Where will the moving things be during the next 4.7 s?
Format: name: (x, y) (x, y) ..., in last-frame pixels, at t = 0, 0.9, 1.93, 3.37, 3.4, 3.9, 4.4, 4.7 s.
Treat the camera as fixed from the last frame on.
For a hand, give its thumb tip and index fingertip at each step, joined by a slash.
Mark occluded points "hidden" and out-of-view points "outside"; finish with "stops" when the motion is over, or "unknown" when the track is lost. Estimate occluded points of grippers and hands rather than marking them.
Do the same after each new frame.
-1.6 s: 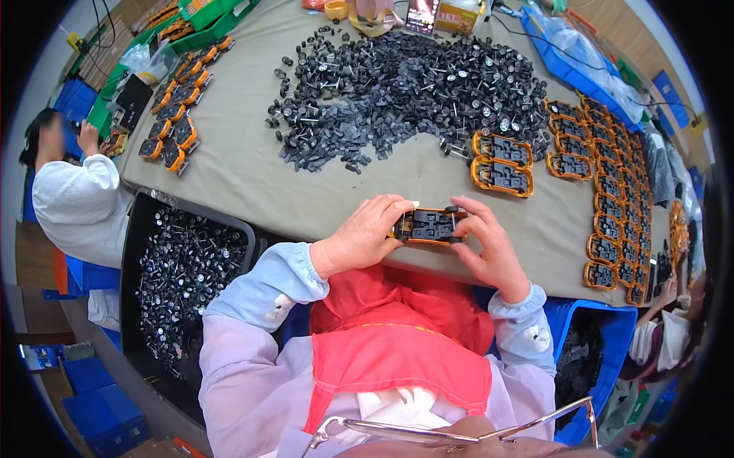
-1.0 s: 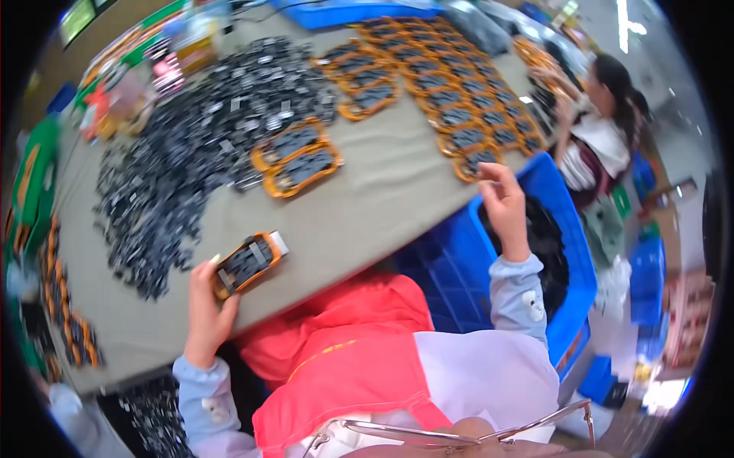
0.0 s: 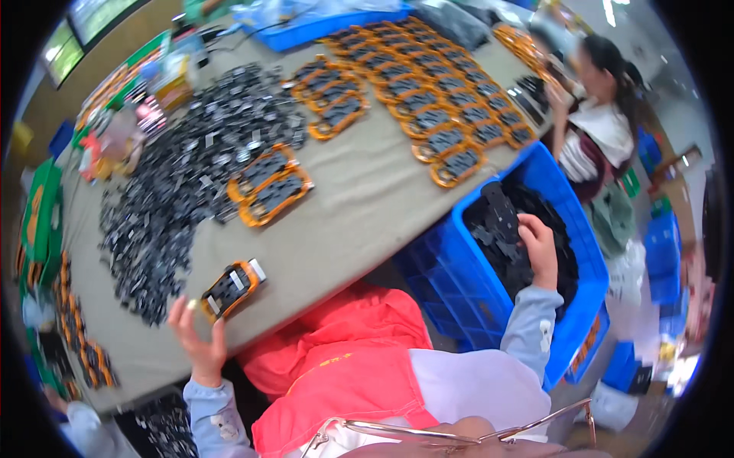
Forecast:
orange toy car body: (231, 290) (238, 291) (244, 293) (238, 269) (242, 265) (146, 339) (118, 373) (107, 376)
black chassis plate: (502, 213) (247, 282) (233, 294) (233, 273) (237, 270) (143, 343) (116, 373) (105, 375)
left hand: (217, 320)/(192, 302) (234, 315)/(197, 288) (243, 309)/(209, 275) (220, 273)/(219, 260) (225, 269)/(228, 257) (143, 335)/(150, 320) (115, 372)/(116, 368) (106, 335)/(94, 346)
right hand: (521, 230)/(516, 222) (290, 283)/(265, 264) (265, 290)/(240, 278) (253, 265)/(250, 252) (253, 262)/(251, 249) (265, 281)/(247, 266) (274, 270)/(261, 264) (279, 264)/(269, 259)

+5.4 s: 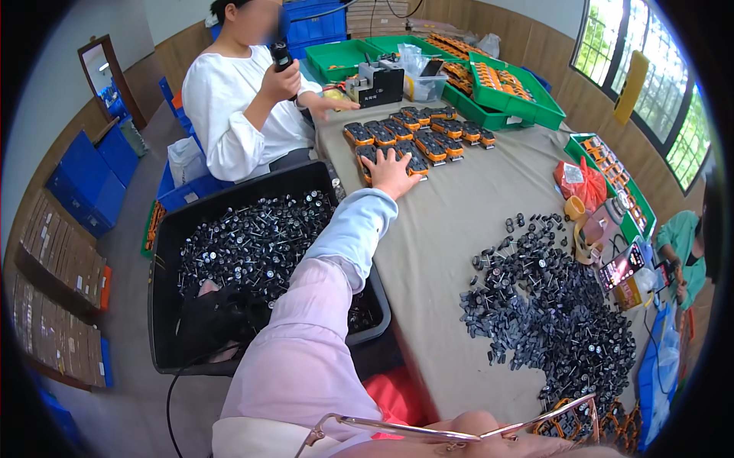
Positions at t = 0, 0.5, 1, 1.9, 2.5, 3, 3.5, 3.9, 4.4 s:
orange toy car body: (551, 433) (551, 433) (545, 434) (508, 434) (494, 433) (490, 423) (488, 422) (488, 421) (496, 425)
left hand: (421, 178)/(410, 157) (432, 171)/(424, 144) (464, 366)/(479, 360) (487, 354)/(491, 352) (476, 361)/(478, 360) (470, 405)/(477, 406) (465, 408)/(468, 407) (459, 407)/(464, 407) (479, 291)/(492, 291)
right hand: (476, 431)/(479, 426) (486, 428)/(490, 423) (527, 449)/(551, 437) (497, 449)/(520, 438) (487, 453)/(509, 437) (487, 444)/(506, 426) (487, 444)/(504, 424) (489, 441)/(505, 424) (545, 415)/(545, 408)

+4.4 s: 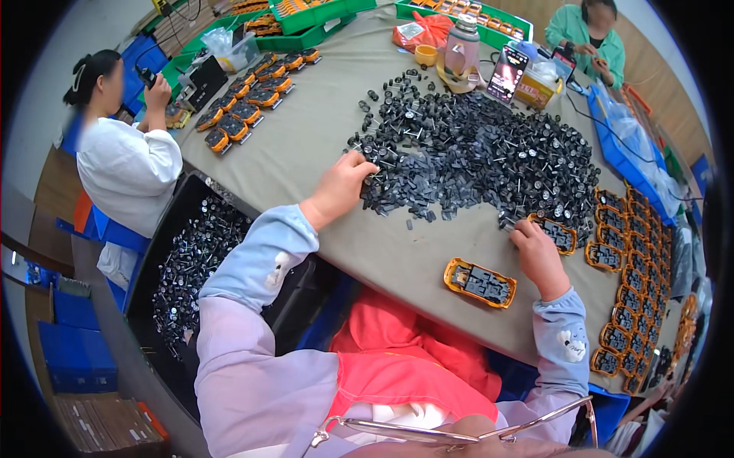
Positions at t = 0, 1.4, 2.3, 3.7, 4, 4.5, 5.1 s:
orange toy car body: (481, 283) (481, 283) (476, 281) (445, 260) (440, 253) (455, 267) (466, 271)
black chassis plate: hidden hidden hidden hidden hidden (581, 365) (536, 313)
axle with two black wheels: (508, 222) (535, 283) (511, 292) (461, 264) (453, 257) (476, 275) (488, 278)
axle with two black wheels: hidden (393, 215) (448, 272) (432, 254) (425, 246) (441, 262) (449, 264)
left hand: (367, 179)/(378, 171) (392, 205)/(387, 203) (445, 286)/(467, 254) (418, 269)/(443, 237) (411, 263)/(438, 232) (431, 279)/(452, 242) (441, 280)/(463, 245)
right hand: (525, 245)/(518, 239) (535, 295)/(539, 289) (510, 305)/(514, 297) (566, 428)/(571, 427) (535, 410)/(550, 405) (569, 381)/(583, 374) (547, 329)/(553, 314)

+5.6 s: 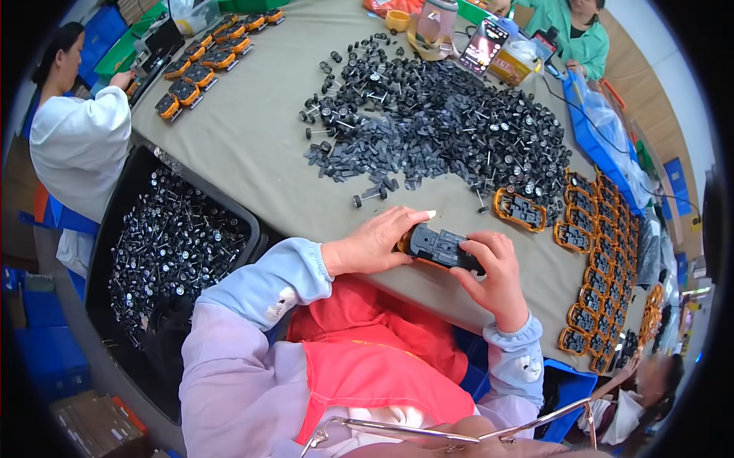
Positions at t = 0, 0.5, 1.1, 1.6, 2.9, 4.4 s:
orange toy car body: (439, 250) (437, 251) (442, 254) (453, 243) (151, 129) (150, 106)
black chassis plate: (446, 250) (437, 248) (443, 251) (450, 240) (148, 126) (149, 103)
left hand: (411, 259)/(433, 215) (412, 265)/(434, 218) (419, 263)/(438, 249) (432, 264)/(434, 254) (154, 125)/(154, 126) (177, 100)/(162, 93)
right hand: (458, 272)/(468, 246) (450, 277)/(471, 233) (452, 273)/(465, 239) (467, 255)/(466, 245) (473, 239)/(472, 238) (465, 243)/(465, 242)

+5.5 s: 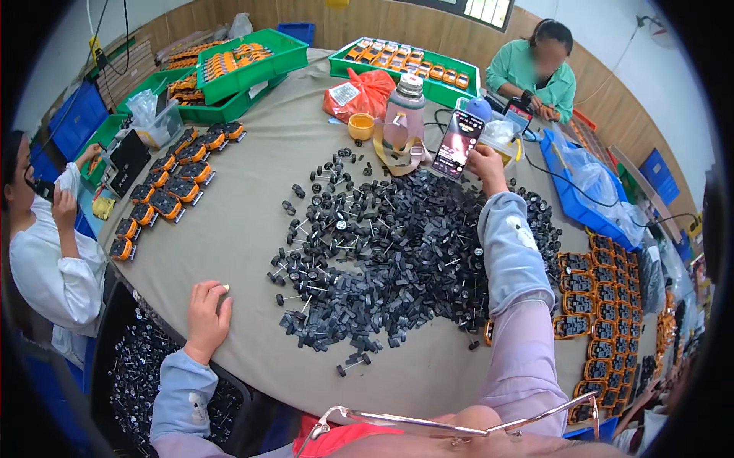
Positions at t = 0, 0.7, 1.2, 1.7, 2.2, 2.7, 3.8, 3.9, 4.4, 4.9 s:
orange toy car body: (513, 328) (513, 328) (513, 328) (513, 328) (513, 328) (513, 328) (506, 346) (494, 365) (478, 378) (472, 384)
left hand: (229, 302)/(225, 292) (229, 296)/(226, 287) (356, 450)/(350, 446) (303, 436)/(301, 434) (305, 421)/(304, 415) (313, 369)/(310, 355) (358, 359)/(361, 350) (385, 349)/(389, 337) (393, 337)/(397, 332) (394, 356)/(390, 355)
right hand: (470, 150)/(472, 148) (534, 191)/(526, 188) (475, 451)/(472, 451) (482, 448)/(480, 447) (477, 450)/(477, 449) (477, 449)/(479, 447) (514, 361)/(521, 335) (506, 378)/(512, 354) (487, 392)/(494, 369) (481, 398)/(487, 374)

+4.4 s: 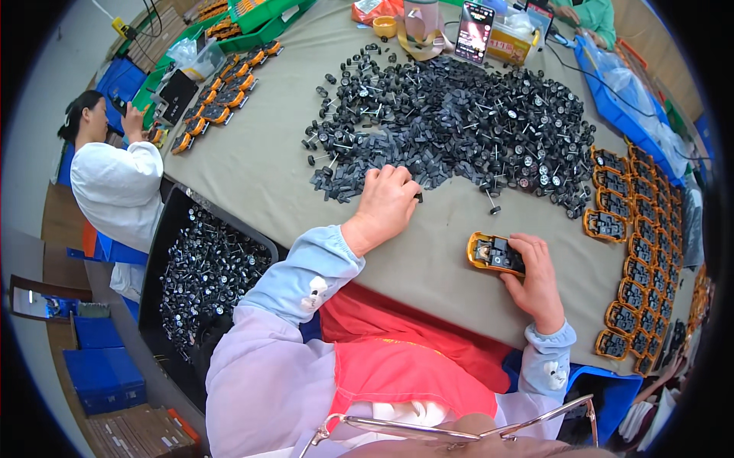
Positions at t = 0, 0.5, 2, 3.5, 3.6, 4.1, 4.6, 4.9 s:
orange toy car body: (500, 254) (493, 260) (468, 265) (472, 268) (472, 268) (469, 267) (470, 267) (447, 253)
axle with two black wheels: (490, 200) (490, 200) (490, 200) (513, 271) (514, 271) (507, 273) (472, 259) (455, 252)
axle with two black wheels: hidden hidden hidden (412, 253) (435, 266) (442, 265) (429, 254) (421, 248)
left hand: (415, 201)/(418, 194) (415, 219)/(411, 218) (422, 269)/(434, 266) (406, 272)/(409, 252) (431, 283)/(439, 256) (437, 284)/(455, 251) (436, 273)/(460, 243) (414, 263)/(437, 233)
right hand: (510, 276)/(516, 244) (503, 281)/(508, 248) (483, 281)/(480, 254) (514, 288)/(516, 280) (514, 289)/(517, 281) (509, 294)/(514, 282) (494, 295)/(499, 261) (598, 390)/(603, 385)

